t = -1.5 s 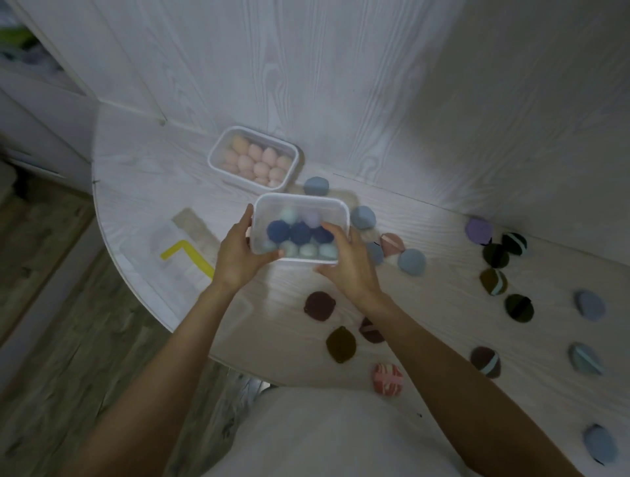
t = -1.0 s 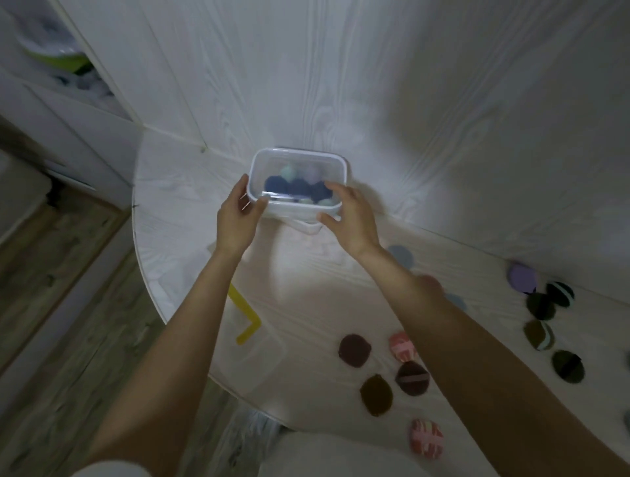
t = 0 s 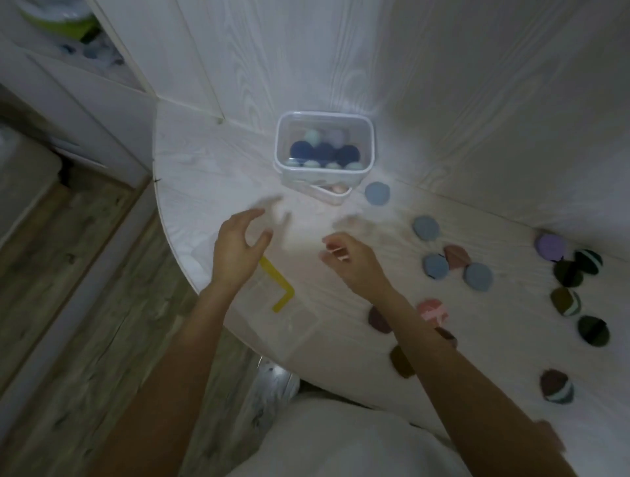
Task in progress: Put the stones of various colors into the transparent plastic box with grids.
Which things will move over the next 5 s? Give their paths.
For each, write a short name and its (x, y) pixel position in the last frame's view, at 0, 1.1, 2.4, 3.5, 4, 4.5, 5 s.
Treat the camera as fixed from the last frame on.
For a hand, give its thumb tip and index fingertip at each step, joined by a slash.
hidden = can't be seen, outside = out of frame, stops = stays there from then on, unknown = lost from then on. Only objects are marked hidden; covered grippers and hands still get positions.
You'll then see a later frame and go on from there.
clear compartment box with yellow handle: (264, 300) (328, 291) (315, 290) (316, 262) (320, 232) stops
left hand: (271, 229)/(261, 211) (308, 296)/(305, 298) (260, 270)/(266, 276) (298, 301)/(273, 285) (295, 300)/(263, 278) (369, 324)/(374, 305) (386, 323)/(381, 302)
right hand: (321, 252)/(325, 240) (355, 296)/(357, 286) (352, 309)/(340, 291) (387, 274)/(362, 264) (384, 209)/(376, 200) (448, 313)/(442, 299) (445, 356)/(446, 332)

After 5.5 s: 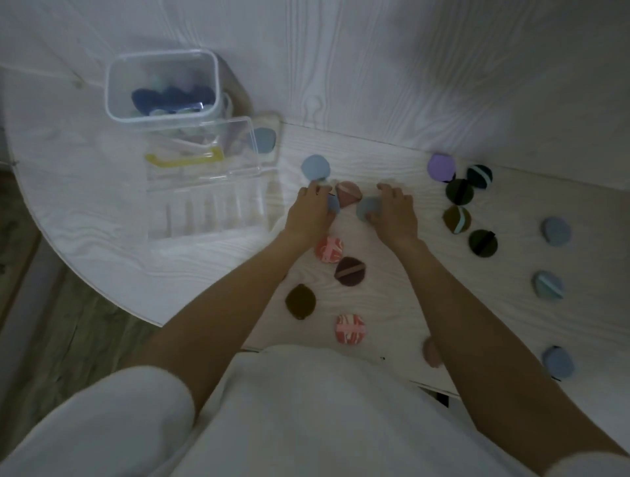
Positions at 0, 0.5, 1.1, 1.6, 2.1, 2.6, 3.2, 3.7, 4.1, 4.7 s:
round blue puff with black strap: (331, 204) (253, 212) (250, 211) (243, 210) stops
round blue puff: (370, 208) (325, 236) (270, 203) (248, 202) (241, 211) (241, 211) (241, 211) hidden hidden hidden
round blue puff: (262, 140) (262, 140) (262, 140) (262, 140) (262, 140) (264, 139) (248, 188) (248, 214) (252, 216) hidden
round blue puff: (315, 167) (315, 167) (315, 167) (315, 167) (315, 167) (315, 167) (315, 167) (315, 167) (314, 168) (257, 191)
left hand: (331, 210)/(327, 188) (250, 212)/(259, 200) (248, 207)/(252, 206) (236, 207)/(241, 209) (235, 204)/(240, 204) (235, 204)/(244, 206) (235, 211)/(242, 205) (230, 213)/(243, 199) (235, 211)/(245, 203) (237, 215)/(244, 203)
right hand: (372, 211)/(380, 187) (337, 239)/(333, 231) (281, 205)/(288, 207) (254, 208)/(259, 213) (271, 193)/(274, 194) (270, 141)/(275, 130) (253, 198)/(258, 200) (252, 212)/(255, 212) (315, 169)/(323, 159) (253, 193)/(259, 187)

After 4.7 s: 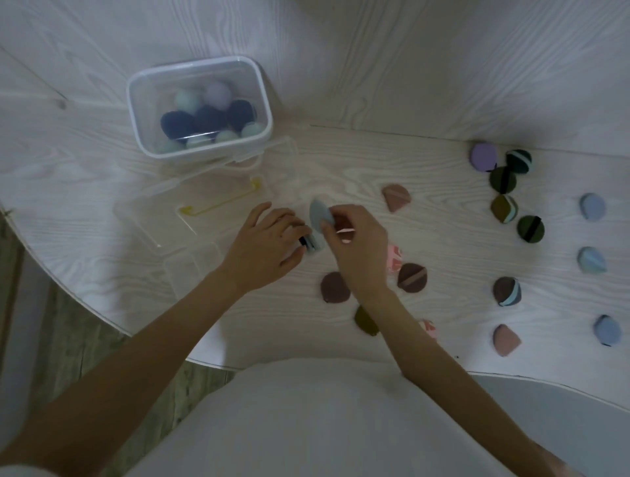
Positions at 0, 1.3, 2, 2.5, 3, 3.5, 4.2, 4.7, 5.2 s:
round blue puff: (321, 215) (313, 236) (323, 236) (323, 236) (323, 236) (323, 236) hidden hidden hidden
blue teardrop puff with pale strap: (592, 260) (592, 260) (592, 260) (591, 264) (542, 273) (268, 281) (280, 253) stops
round blue puff with black strap: (607, 329) (607, 329) (607, 329) (603, 322) (558, 298) (352, 273) (305, 238) (285, 248) (289, 248)
left hand: (300, 243)/(302, 228) (294, 238)/(300, 223) (548, 284)/(555, 279) (592, 264)/(593, 239) (536, 275)/(529, 264) (257, 281)/(265, 272) (268, 248)/(276, 240) (266, 244)/(271, 238) (383, 253)/(386, 238)
right hand: (324, 221)/(328, 214) (317, 233)/(314, 230) (581, 335)/(573, 325) (604, 322)/(609, 320) (565, 300)/(568, 286) (362, 273)/(364, 267) (308, 243)/(316, 241) (294, 255)/(297, 262) (417, 270)/(407, 260)

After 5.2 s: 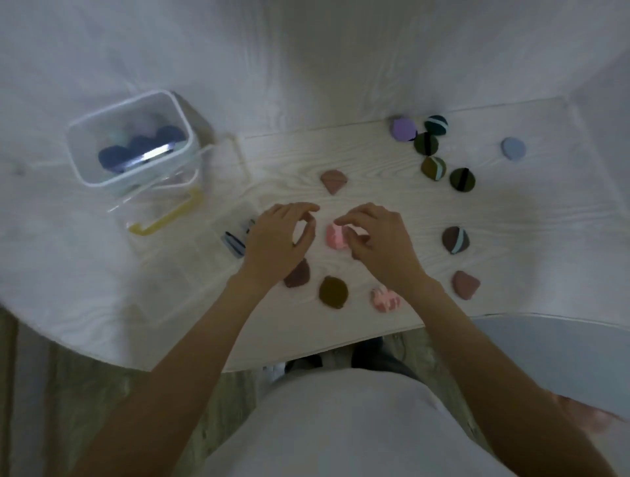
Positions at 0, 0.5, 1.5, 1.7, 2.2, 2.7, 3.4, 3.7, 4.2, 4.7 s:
round blue puff: (513, 148) (515, 147) (293, 220) (251, 218) (242, 243) (245, 243) hidden hidden hidden hidden
round brown puff: (298, 274) (298, 274) (298, 274) (298, 274) (298, 274) (298, 274) (298, 274) (298, 274) (302, 268) (262, 265)
brown puff with brown strap: (366, 245) (366, 245) (366, 245) (366, 245) (366, 245) (366, 245) (366, 245) (366, 245) (368, 250) (338, 249)
left hand: (312, 219)/(314, 207) (421, 214)/(406, 187) (239, 235)/(233, 226) (234, 251)/(225, 242) (230, 256)/(228, 242) (230, 247)/(222, 238) (243, 229)/(243, 208) (339, 233)/(341, 210) (296, 288)/(299, 266) (268, 265)/(263, 260)
right hand: (347, 227)/(339, 222) (523, 165)/(516, 154) (298, 219)/(297, 215) (256, 215)/(256, 214) (242, 234)/(252, 244) (250, 240)/(252, 239) (283, 237)/(277, 233) (381, 237)/(381, 224) (366, 251)/(369, 240) (333, 244)/(341, 241)

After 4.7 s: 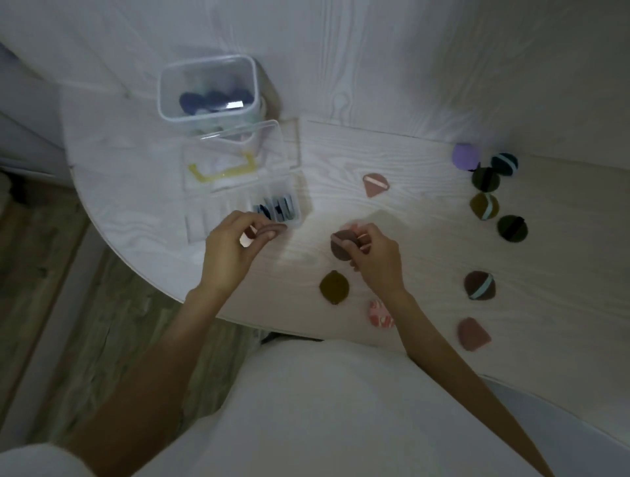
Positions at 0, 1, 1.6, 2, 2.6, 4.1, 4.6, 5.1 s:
round brown puff: (268, 230) (234, 219) stops
brown puff with brown strap: (345, 245) (264, 198) (239, 217) stops
brown puff with light blue strap: (479, 285) (479, 285) (479, 285) (479, 285) (477, 283) (273, 207) (241, 219) (239, 216)
left hand: (273, 232)/(270, 226) (223, 211)/(233, 215) (221, 211)/(232, 206) (213, 213)/(235, 211) (382, 280)/(396, 257) (228, 209)/(235, 207) (224, 217)/(229, 212) (225, 222)/(227, 208)
right hand: (342, 238)/(351, 238) (268, 206)/(270, 204) (239, 225)/(243, 228) (246, 219)/(249, 224) (468, 299)/(476, 287) (272, 211)/(279, 207) (243, 225)/(244, 224) (243, 222)/(246, 219)

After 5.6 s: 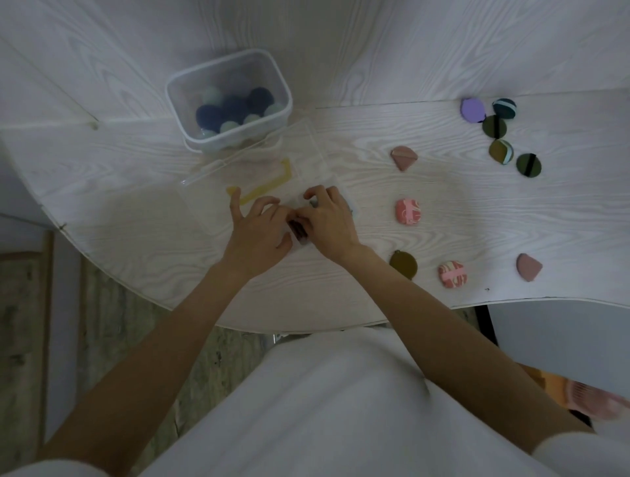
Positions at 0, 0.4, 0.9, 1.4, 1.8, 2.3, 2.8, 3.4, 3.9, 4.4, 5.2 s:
clear compartment box with yellow handle: (268, 199) (268, 199) (268, 199) (268, 199) (268, 199) (268, 199) (279, 206) (305, 200) (317, 196) stops
brown puff with light blue strap: (299, 226) (308, 223) (319, 218) stops
pink patterned puff: (408, 210) (408, 210) (414, 212) (415, 222) (288, 235) (277, 250) (283, 236) (326, 234) (344, 224) stops
pink patterned puff: (452, 274) (452, 274) (450, 274) (447, 239) (356, 214) (293, 222) (288, 235) (337, 224) stops
dusty pink triangular puff: (404, 157) (404, 157) (404, 157) (404, 157) (404, 157) (404, 157) (404, 157) (404, 157) (409, 151) (348, 213) (346, 210)
left hand: (286, 233)/(286, 220) (332, 209)/(341, 204) (423, 222)/(421, 193) (415, 222)/(418, 212) (279, 235)/(286, 227) (266, 247)/(274, 245) (279, 238)/(278, 238) (321, 227)/(321, 225) (339, 221)/(335, 221) (342, 221)/(343, 221) (404, 247)/(412, 236)
right hand: (301, 215)/(297, 222) (392, 223)/(383, 218) (448, 281)/(446, 256) (457, 237)/(455, 229) (369, 217)/(371, 208) (299, 223)/(307, 215) (289, 241)/(296, 238) (358, 204)/(353, 203) (404, 146)/(411, 150) (351, 216)/(354, 216) (496, 254)/(492, 245)

